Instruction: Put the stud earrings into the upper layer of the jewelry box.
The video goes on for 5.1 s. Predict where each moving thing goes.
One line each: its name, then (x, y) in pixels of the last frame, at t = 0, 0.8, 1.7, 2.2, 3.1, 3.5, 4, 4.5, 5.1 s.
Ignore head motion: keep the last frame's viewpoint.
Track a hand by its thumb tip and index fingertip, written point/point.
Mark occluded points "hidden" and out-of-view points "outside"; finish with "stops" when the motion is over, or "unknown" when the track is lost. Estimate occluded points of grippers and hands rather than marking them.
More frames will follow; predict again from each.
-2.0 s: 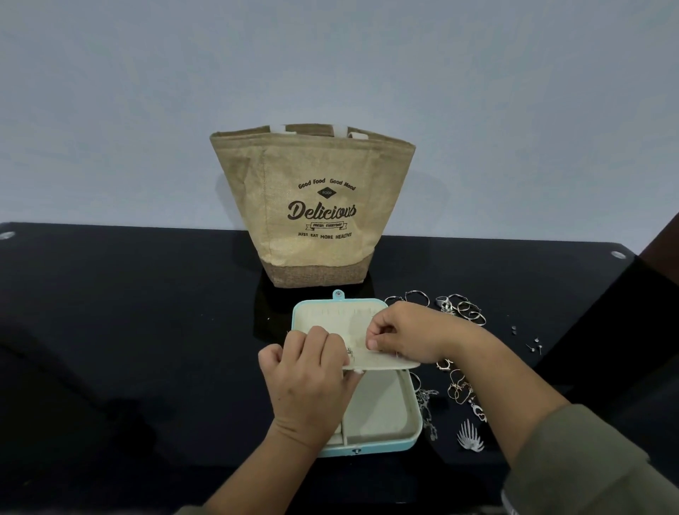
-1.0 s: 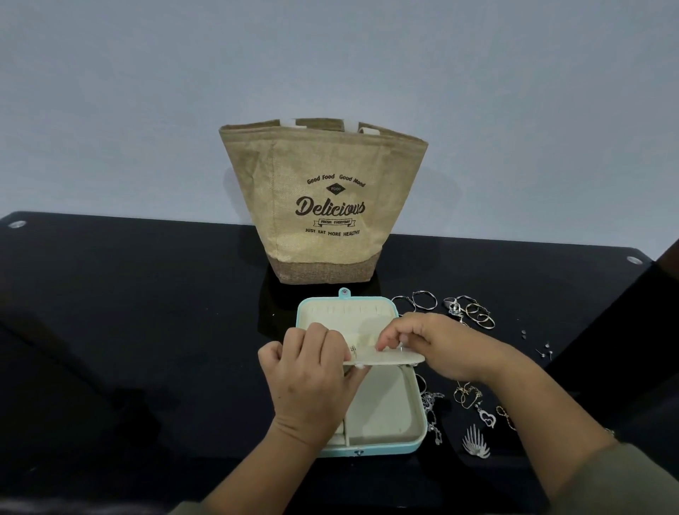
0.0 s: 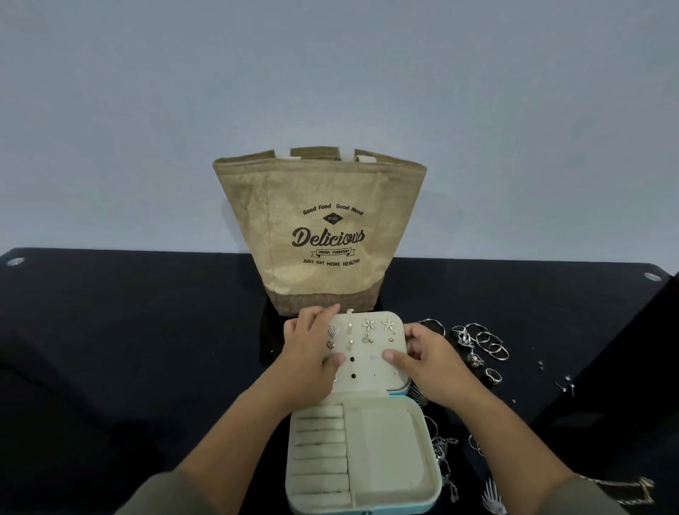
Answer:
small silver stud earring: (572, 388) hidden hidden (601, 388) (606, 378) (603, 374) (595, 379) (585, 379) (584, 367)
left hand: (343, 349)/(336, 297) (544, 376)/(555, 352) (571, 374)/(569, 373) (560, 365)/(581, 371) (563, 373)/(580, 355) (584, 377)/(591, 375) (557, 373)/(567, 372) (536, 361)/(548, 363) (555, 366)/(569, 369)
right hand: (383, 354)/(386, 340) (562, 394)/(559, 379) (578, 413)/(587, 395) (593, 396)/(579, 382) (581, 377)/(585, 384) (572, 376)/(577, 387) (591, 374)/(578, 371) (567, 378)/(579, 389) (571, 368)/(565, 366)

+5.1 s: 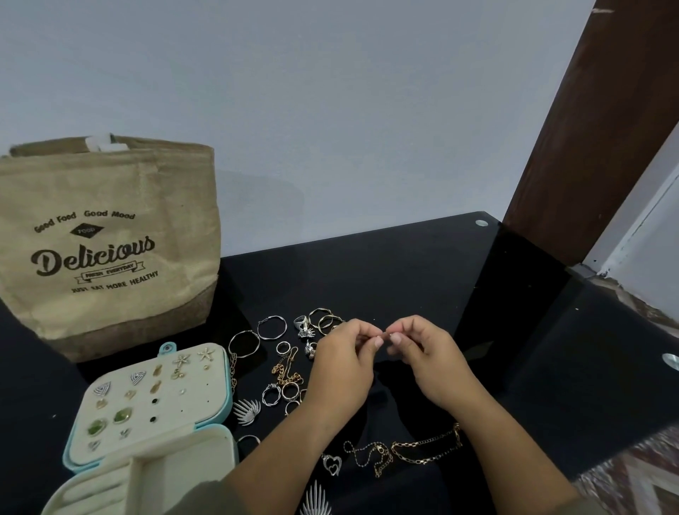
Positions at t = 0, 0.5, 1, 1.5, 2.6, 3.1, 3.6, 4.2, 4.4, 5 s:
small silver stud earring: (385, 337) (386, 336) (394, 338) (404, 342) (394, 355) (358, 338) (332, 347) (298, 359) (285, 363) (179, 385)
left hand: (378, 337)/(386, 338) (383, 336)/(387, 334) (384, 338)/(394, 337) (375, 331)/(380, 327) (395, 359)/(393, 362) (357, 333)/(361, 334) (345, 335)/(350, 340) (338, 348)/(341, 351) (286, 364)/(287, 369) (177, 373)/(181, 373)
right hand: (392, 335)/(384, 335) (389, 336)/(384, 334) (399, 338)/(393, 338) (408, 341)/(402, 343) (402, 349)/(386, 356) (387, 327)/(380, 325) (360, 358)/(357, 358) (340, 367)/(343, 369) (285, 358)/(291, 363) (194, 349)/(191, 356)

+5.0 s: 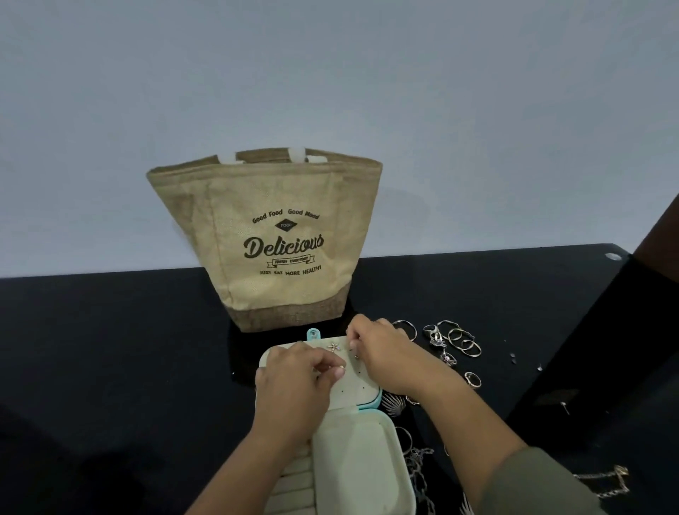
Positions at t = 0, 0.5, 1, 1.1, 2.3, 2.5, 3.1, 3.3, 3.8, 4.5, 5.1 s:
cream hinged earring panel: (321, 374) (321, 371) (323, 369) (323, 369) (323, 436) (323, 430) stops
small silver stud earring: (344, 367) (360, 368) (361, 369) hidden hidden hidden hidden hidden hidden hidden hidden
left hand: (343, 356)/(345, 358) (362, 363)/(361, 358) (357, 345)/(321, 299) (366, 356)/(324, 299) (375, 413)/(326, 440) (366, 409)/(328, 435) (350, 402)/(329, 431) (347, 403)/(331, 429) (350, 407)/(335, 433) (362, 406)/(334, 431) (358, 407)/(333, 429)
right hand: (355, 338)/(351, 344) (360, 328)/(359, 336) (364, 321)/(361, 330) (365, 319)/(361, 328) (380, 399)/(378, 410) (381, 397)/(377, 412) (391, 388)/(374, 406) (386, 386)/(373, 394) (370, 407)/(377, 414) (378, 398)/(367, 410) (384, 431)/(373, 409)

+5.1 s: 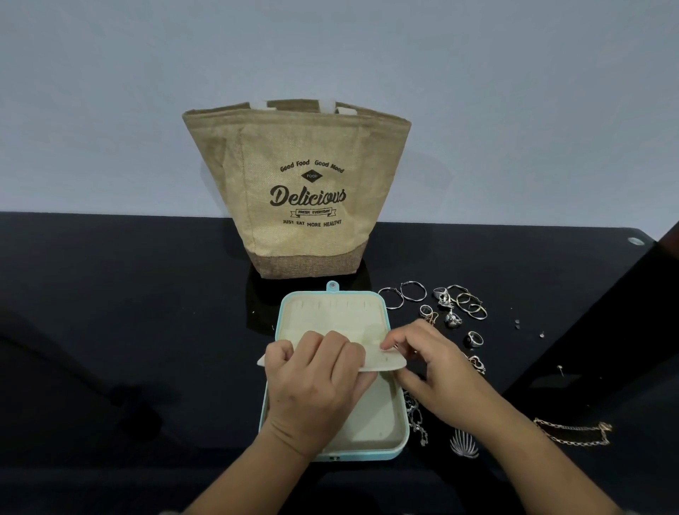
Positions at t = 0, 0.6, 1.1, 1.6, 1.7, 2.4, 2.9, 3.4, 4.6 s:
cream hinged earring panel: (333, 360) (336, 324) (331, 313) (328, 320) stops
small silver stud earring: (560, 368) (560, 368) (560, 368) hidden hidden hidden (536, 332) (509, 310) (344, 323)
left hand: (367, 344)/(345, 357) (352, 310)/(351, 293) (330, 296)/(339, 274) (477, 315)/(488, 302) (504, 322)/(514, 304) (530, 341)/(540, 333) (528, 331)/(531, 340) (500, 308)/(509, 322) (347, 314)/(347, 321)
right hand: (389, 366)/(381, 347) (381, 330)/(379, 327) (376, 311)/(376, 300) (471, 322)/(468, 320) (507, 331)/(504, 326) (556, 357)/(553, 362) (526, 331)/(535, 337) (518, 315)/(521, 320) (360, 287)/(358, 291)

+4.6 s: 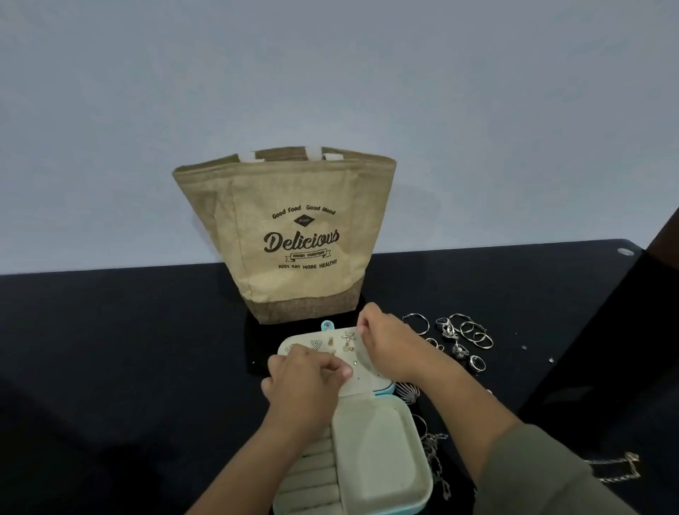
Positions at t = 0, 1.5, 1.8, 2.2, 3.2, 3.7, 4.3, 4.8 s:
cream hinged earring panel: (336, 363) (333, 356) (333, 358) (333, 355) (333, 356) (345, 398) stops
tiny clear earring back: hidden hidden (384, 293) (385, 296) (389, 304) (371, 358) (362, 383) (362, 384)
left hand: (351, 359)/(352, 366) (367, 375)/(326, 310) (369, 385)/(325, 323) (368, 381)/(332, 306) (364, 380)/(332, 309) (346, 389)/(324, 402) stops
right hand: (362, 328)/(360, 333) (369, 303)/(369, 310) (385, 289)/(382, 296) (389, 307)/(386, 312) (390, 296)/(391, 307) (371, 354)/(372, 361) (367, 378)/(362, 388) (368, 370)/(358, 384)

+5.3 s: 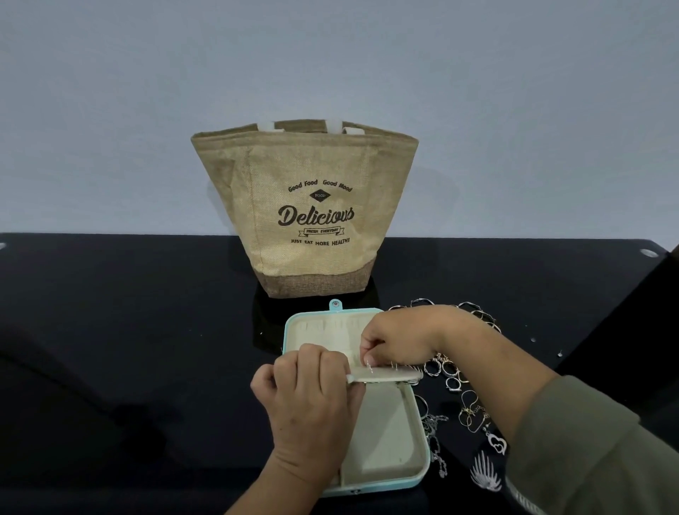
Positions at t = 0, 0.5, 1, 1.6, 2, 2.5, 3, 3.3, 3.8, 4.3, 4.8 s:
cream hinged earring panel: (354, 374) (354, 373) (353, 374) (346, 345) (343, 335) (337, 341) stops
small silver stud earring: (559, 354) (559, 354) (559, 354) (559, 354) (559, 354) (559, 354) (559, 354) (559, 347) (571, 353) (584, 359) (584, 349)
left hand: (349, 365)/(331, 371) (350, 365)/(332, 370) (350, 364)/(330, 369) (362, 350)/(333, 317) (317, 316)/(335, 297) (470, 321)/(479, 308) (538, 340)/(545, 319) (528, 326)/(535, 316) (545, 326)/(540, 322) (547, 330)/(540, 330) (581, 349)/(587, 346)
right hand: (363, 360)/(360, 367) (380, 343)/(368, 351) (384, 348)/(365, 363) (399, 344)/(371, 348) (382, 329)/(382, 325) (470, 327)/(471, 329) (587, 371)/(591, 366) (558, 338)/(568, 357) (590, 376)/(589, 369) (599, 362)/(582, 364) (583, 348)/(576, 355)

